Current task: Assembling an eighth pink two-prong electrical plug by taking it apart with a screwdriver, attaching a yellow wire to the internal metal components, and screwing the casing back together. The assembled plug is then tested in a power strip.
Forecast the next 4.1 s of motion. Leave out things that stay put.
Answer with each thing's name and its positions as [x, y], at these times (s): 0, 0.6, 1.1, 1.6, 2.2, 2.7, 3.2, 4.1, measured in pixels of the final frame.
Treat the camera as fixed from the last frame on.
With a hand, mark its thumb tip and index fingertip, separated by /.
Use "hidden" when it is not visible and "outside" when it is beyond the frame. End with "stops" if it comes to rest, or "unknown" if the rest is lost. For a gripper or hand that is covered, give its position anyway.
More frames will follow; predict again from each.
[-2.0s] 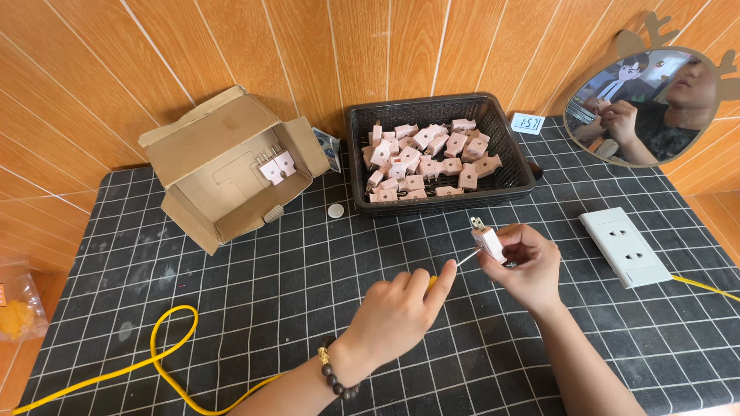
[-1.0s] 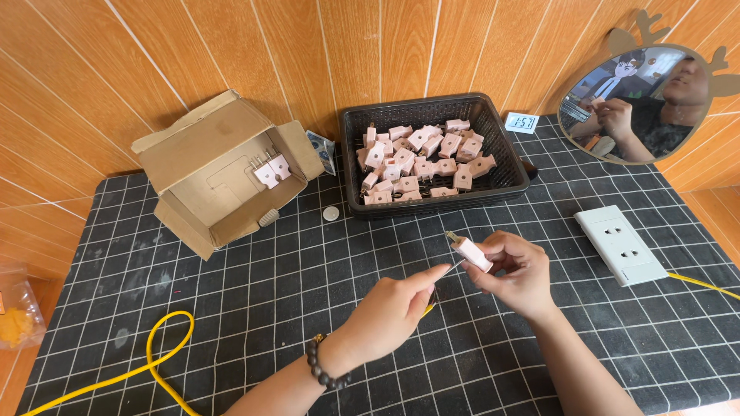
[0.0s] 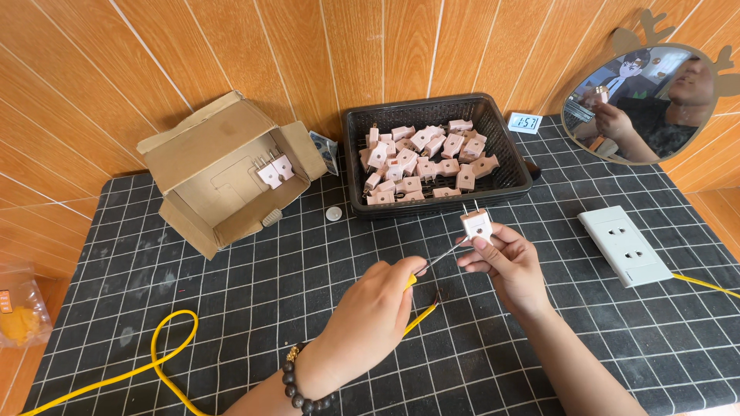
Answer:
pink two-prong plug: [476, 225] [479, 234] [475, 239] [480, 244] [477, 242] [492, 249] [490, 242] [499, 238]
yellow-handled screwdriver: [414, 277] [427, 287] [427, 287] [435, 287] [435, 286] [429, 303] [423, 281] [427, 271]
left hand: [409, 291]/[422, 265] [429, 295]/[432, 279] [428, 295]/[432, 282] [434, 290]/[453, 274] [438, 297]/[450, 267] [437, 287]/[467, 295] [438, 288]/[436, 276] [416, 265]/[427, 269]
right hand: [476, 242]/[469, 228] [473, 251]/[470, 238] [466, 257]/[472, 247] [471, 260]/[482, 251] [471, 258]/[483, 250] [482, 262]/[496, 256] [480, 253]/[494, 245] [492, 250]/[504, 244]

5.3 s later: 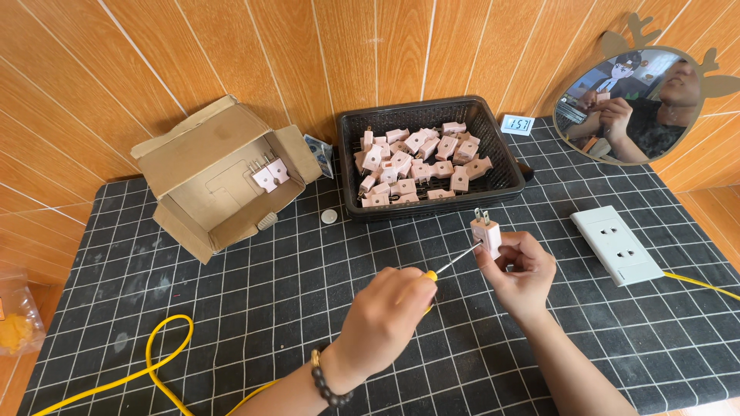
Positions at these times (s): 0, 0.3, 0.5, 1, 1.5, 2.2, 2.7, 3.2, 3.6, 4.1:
pink two-prong plug: [486, 236] [499, 240] [495, 239] [495, 225] [487, 227] [427, 258] [253, 194] stops
yellow-handled screwdriver: [430, 276] [430, 286] [433, 285] [421, 281] [404, 267] [400, 277] [398, 283] stops
left hand: [428, 289]/[430, 285] [426, 277]/[454, 293] [438, 296]/[445, 280] [432, 289]/[437, 276] [407, 273]/[409, 270] [424, 267]/[422, 252] [252, 197]/[250, 199] [246, 192]/[238, 196] [361, 176]/[360, 169] [369, 175]/[368, 169]
right hand: [480, 248]/[491, 245] [491, 252]/[507, 247] [487, 253]/[501, 253] [485, 241]/[488, 232] [478, 242]/[487, 237] [427, 272]/[429, 249] [415, 282]/[409, 272] [414, 286]/[408, 281] stops

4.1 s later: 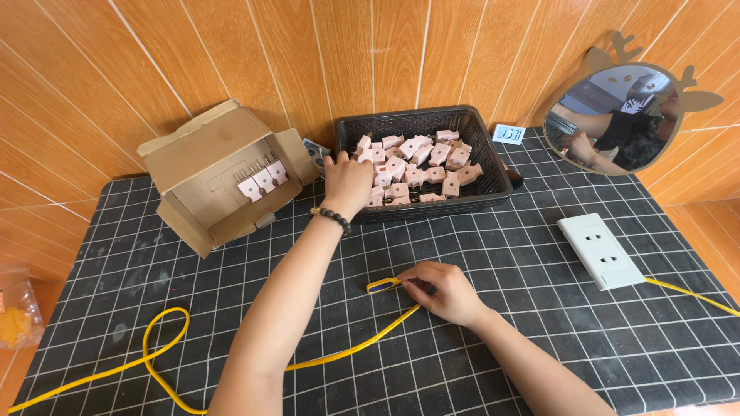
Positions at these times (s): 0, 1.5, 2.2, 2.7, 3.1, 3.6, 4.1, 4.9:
pink two-prong plug: hidden [432, 252] [446, 243] [440, 248] stops
left hand: [365, 180]/[364, 174] [403, 316]/[403, 311] [378, 288]/[378, 269] [386, 296]/[386, 279] [388, 298]/[389, 286] [388, 295]/[390, 284] [385, 296]/[390, 283] [380, 292]/[385, 282]
right hand: [405, 284]/[399, 278] [443, 249]/[427, 230] [433, 257]/[436, 228] [447, 240]/[424, 244] [451, 244]/[419, 248] [450, 249]/[422, 248] [449, 253]/[427, 247] [447, 255]/[433, 243]

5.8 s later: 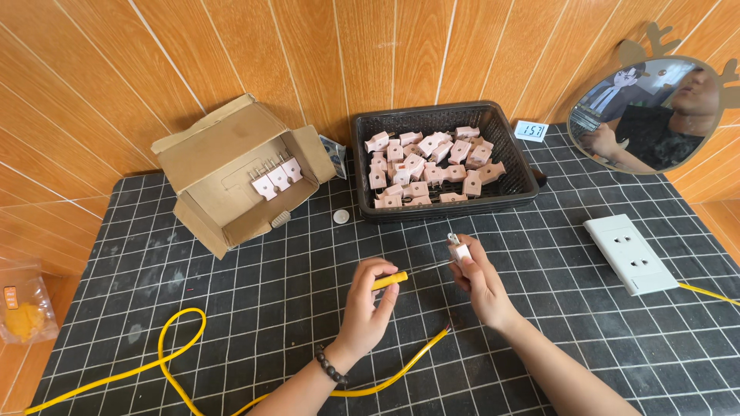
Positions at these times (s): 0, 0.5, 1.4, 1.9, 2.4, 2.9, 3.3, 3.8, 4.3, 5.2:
right hand: [467, 257]/[448, 247] [464, 257]/[447, 249] [468, 256]/[450, 242] [464, 254]/[450, 243] [473, 239]/[443, 234] [462, 250]/[453, 232] [455, 258]/[461, 229] [470, 246]/[448, 231] [469, 246]/[449, 232] [463, 250]/[452, 233]

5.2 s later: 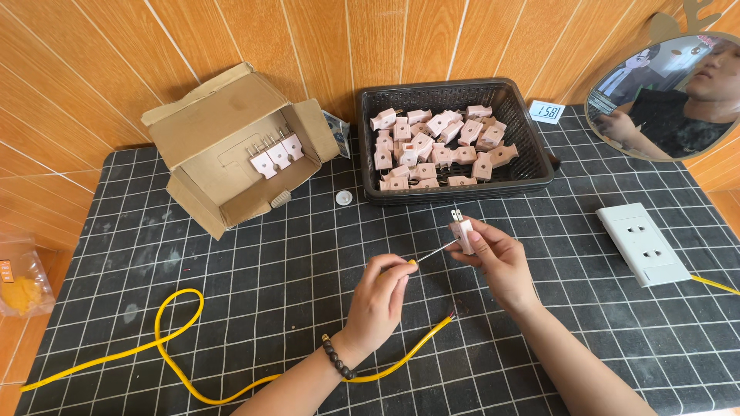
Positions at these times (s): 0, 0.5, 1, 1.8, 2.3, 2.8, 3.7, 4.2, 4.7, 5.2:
yellow-handled screwdriver: [412, 263] [400, 261] [398, 267] [403, 269] [407, 269] [405, 269] [396, 262] stops
pink two-prong plug: [464, 235] [460, 236] [460, 238] [464, 237] [460, 234] [462, 233] [445, 244] [455, 233] [464, 226] [469, 222]
left hand: [404, 277]/[414, 266] [393, 264]/[399, 255] [386, 262]/[397, 258] [408, 275]/[400, 251] [411, 279]/[413, 262] [407, 276]/[413, 258] [399, 268]/[402, 250] [400, 269]/[404, 253] stops
right hand: [471, 236]/[460, 219] [465, 240]/[458, 219] [465, 243]/[457, 219] [469, 238]/[459, 218] [462, 241]/[459, 223] [461, 239]/[461, 220] [480, 235]/[487, 211] [466, 247]/[456, 216] [476, 238]/[472, 235] [449, 251]/[431, 235]

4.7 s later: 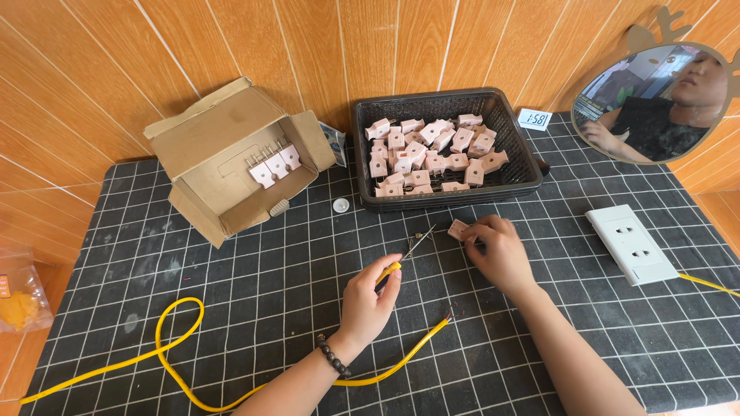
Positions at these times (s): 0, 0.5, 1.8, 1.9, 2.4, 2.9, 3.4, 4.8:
yellow-handled screwdriver: [394, 267] [396, 267] [402, 273] [402, 274] [401, 272] [405, 275] [406, 278] [402, 272]
metal plug prong: hidden hidden [445, 241] [445, 242] [451, 254] [467, 248] [465, 253] [463, 245]
left hand: [398, 273]/[401, 257] [400, 274]/[403, 258] [407, 281]/[410, 263] [406, 280]/[409, 263] [405, 280]/[404, 254] [410, 283]/[408, 271] [405, 283]/[409, 275] [404, 278]/[406, 269]
right hand: [471, 242]/[466, 239] [444, 255]/[427, 240] [452, 250]/[447, 237] [452, 249]/[448, 237] [453, 261]/[449, 252] [473, 245]/[468, 241] [470, 252]/[465, 246] [466, 250]/[465, 246]

